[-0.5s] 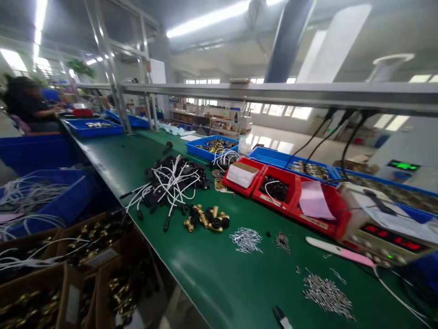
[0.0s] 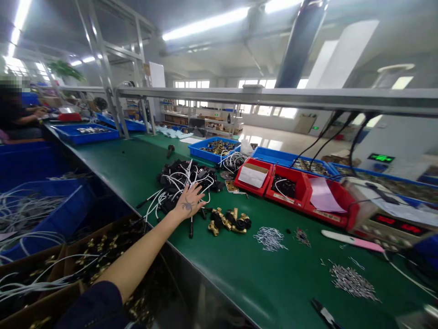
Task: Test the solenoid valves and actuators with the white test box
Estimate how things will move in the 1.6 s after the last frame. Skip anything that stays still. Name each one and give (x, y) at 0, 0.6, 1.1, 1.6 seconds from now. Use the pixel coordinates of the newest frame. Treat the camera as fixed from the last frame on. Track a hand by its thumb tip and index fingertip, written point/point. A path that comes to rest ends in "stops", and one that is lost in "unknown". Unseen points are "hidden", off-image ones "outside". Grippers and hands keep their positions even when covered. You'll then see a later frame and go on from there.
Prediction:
black actuator with white cable: hidden outside (316, 298) (286, 292)
left hand: (206, 201)/(205, 195) (237, 238)/(241, 220) (259, 229)/(263, 216) (280, 252)/(281, 239)

